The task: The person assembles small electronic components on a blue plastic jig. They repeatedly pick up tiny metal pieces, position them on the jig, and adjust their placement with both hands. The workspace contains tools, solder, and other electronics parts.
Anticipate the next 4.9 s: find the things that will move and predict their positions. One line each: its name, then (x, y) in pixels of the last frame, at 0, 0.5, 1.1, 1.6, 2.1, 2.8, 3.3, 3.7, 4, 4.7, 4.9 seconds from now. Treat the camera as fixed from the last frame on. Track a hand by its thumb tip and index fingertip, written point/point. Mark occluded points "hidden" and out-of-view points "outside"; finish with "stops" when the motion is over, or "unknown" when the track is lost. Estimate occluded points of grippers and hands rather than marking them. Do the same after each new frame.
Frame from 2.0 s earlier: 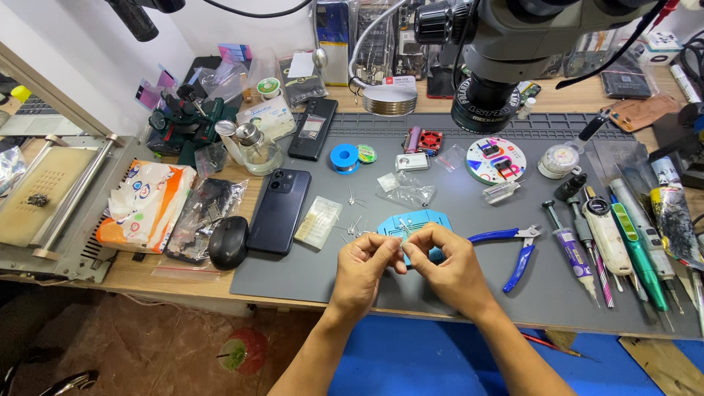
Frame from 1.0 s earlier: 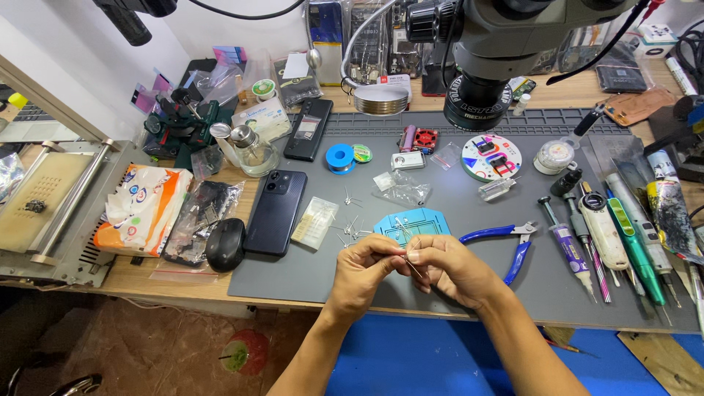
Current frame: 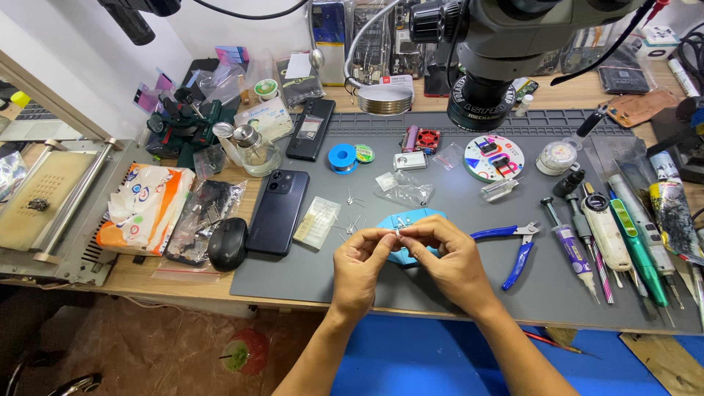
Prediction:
small LED component with thin wire leads: (397, 234) (399, 235) (399, 234) (399, 235) (401, 235) (401, 235) (395, 239) (397, 239) (398, 238) (407, 246) (408, 245)
right hand: (404, 239)/(402, 229) (403, 239)/(403, 223) (405, 237)/(403, 227) (406, 239)/(406, 228) (412, 237)/(416, 227) (412, 240)/(408, 234) (410, 244)/(397, 245) (404, 239)/(401, 241) (408, 236)/(406, 240) (414, 244)/(414, 254) (416, 243)/(418, 251)

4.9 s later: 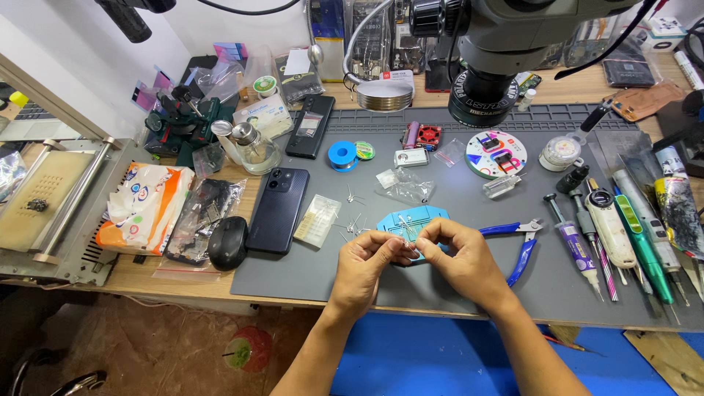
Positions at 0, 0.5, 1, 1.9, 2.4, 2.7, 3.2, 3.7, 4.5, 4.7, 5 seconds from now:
left hand: (400, 239)/(404, 238) (393, 235)/(396, 231) (393, 237)/(394, 233) (392, 236)/(394, 230) (411, 249)/(410, 236) (410, 251)/(413, 238) (401, 242)/(402, 230) (396, 240)/(395, 228) stops
right hand: (417, 242)/(419, 250) (412, 235)/(410, 243) (410, 238)/(409, 242) (413, 232)/(410, 236) (415, 236)/(418, 257) (413, 239)/(411, 251) (412, 240)/(413, 234) (420, 232)/(418, 237) (420, 230)/(422, 235) (420, 231)/(422, 236) (418, 230)/(416, 232)

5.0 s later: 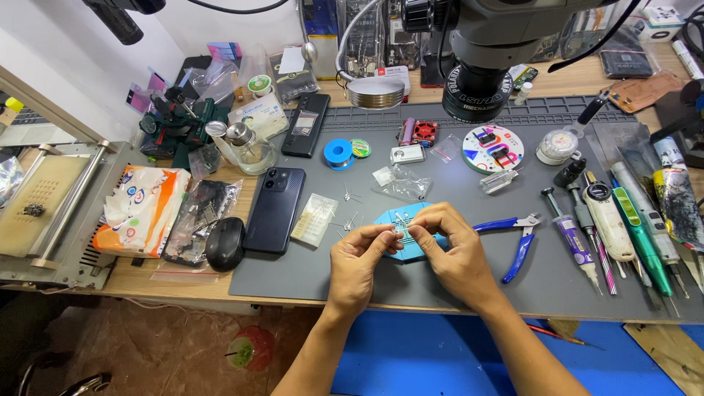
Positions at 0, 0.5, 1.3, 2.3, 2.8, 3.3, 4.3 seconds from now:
left hand: (390, 234)/(394, 225) (386, 233)/(390, 221) (385, 234)/(391, 222) (397, 241)/(391, 219) (395, 238)/(386, 214) (389, 233)/(382, 213) (383, 239)/(385, 231)
right hand: (413, 227)/(411, 229) (410, 226)/(407, 227) (411, 225)/(407, 229) (414, 223)/(410, 226) (415, 221)/(411, 224) (413, 220)/(414, 224) (399, 237)/(401, 237)

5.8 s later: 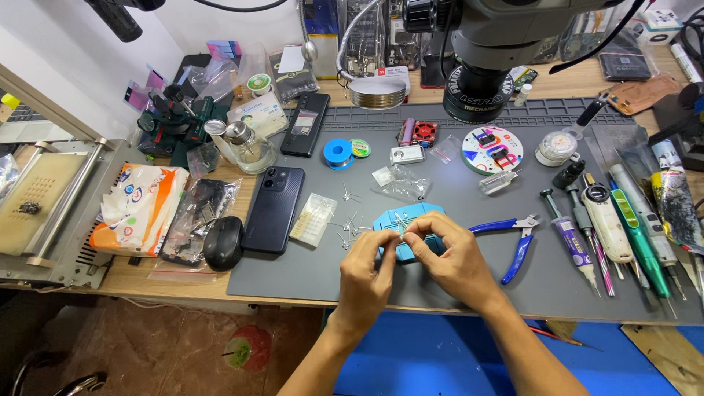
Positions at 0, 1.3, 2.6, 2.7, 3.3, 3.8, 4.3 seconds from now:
small LED component with thin wire leads: (400, 238) (379, 221) (391, 204) (389, 205) (388, 205) (387, 206) (388, 211)
left hand: (396, 243)/(399, 239) (364, 225)/(364, 216) (382, 207)/(387, 199) (379, 206)/(386, 202) (373, 204)/(377, 199) (376, 208)/(381, 202) (379, 210)/(385, 204)
right hand: (407, 236)/(407, 238) (405, 223)/(401, 224) (400, 205)/(399, 207) (398, 208)/(395, 209) (410, 200)/(407, 200) (405, 204)/(404, 200) (394, 213)/(392, 210)

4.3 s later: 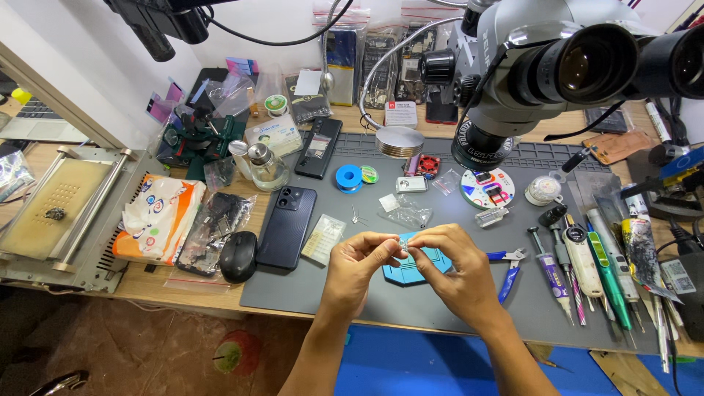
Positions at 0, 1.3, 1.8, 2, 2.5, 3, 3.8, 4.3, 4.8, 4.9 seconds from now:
left hand: (394, 243)/(398, 237) (399, 251)/(404, 247) (399, 256)/(405, 256) (396, 254)/(403, 256) (395, 250)/(399, 250) (397, 255)/(400, 252) (397, 256)/(412, 256) (400, 255)/(406, 258) (395, 250)/(402, 253) (394, 250)/(402, 252)
right hand: (410, 249)/(409, 247) (417, 256)/(413, 249) (415, 257)/(414, 252) (414, 255)/(412, 235) (404, 261)/(403, 257) (411, 256)/(409, 259) (416, 252)/(418, 263) (408, 253)/(408, 259) stops

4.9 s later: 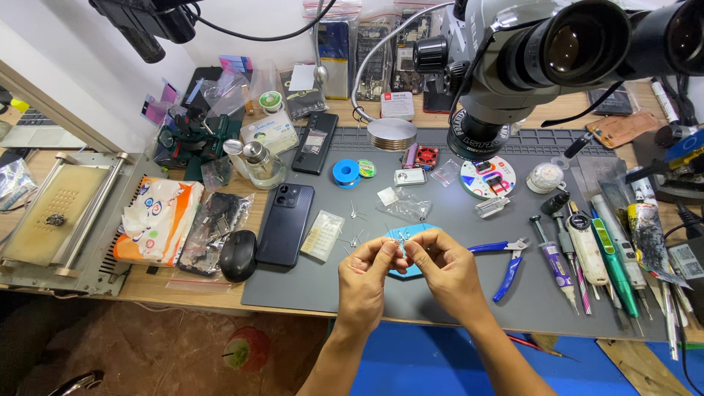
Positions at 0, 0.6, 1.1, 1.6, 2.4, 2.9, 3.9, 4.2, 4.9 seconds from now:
small LED component with thin wire leads: (400, 249) (402, 253) (407, 253) (405, 253) (413, 262) (416, 277) (427, 267) (423, 261) (415, 236)
left hand: (392, 244)/(399, 246) (395, 247)/(402, 252) (403, 260)/(409, 262) (400, 257)/(406, 258) (403, 267)/(410, 272) (409, 276)/(411, 283) (407, 266)/(426, 266) (413, 269)/(422, 262) (408, 243)/(412, 233)
right hand: (409, 246)/(407, 250) (407, 251)/(406, 256) (413, 256)/(406, 229) (411, 254)/(414, 242) (425, 259)/(422, 250) (424, 275)/(423, 269) (437, 266)/(435, 262) (432, 260)/(430, 258) (420, 235)/(422, 232)

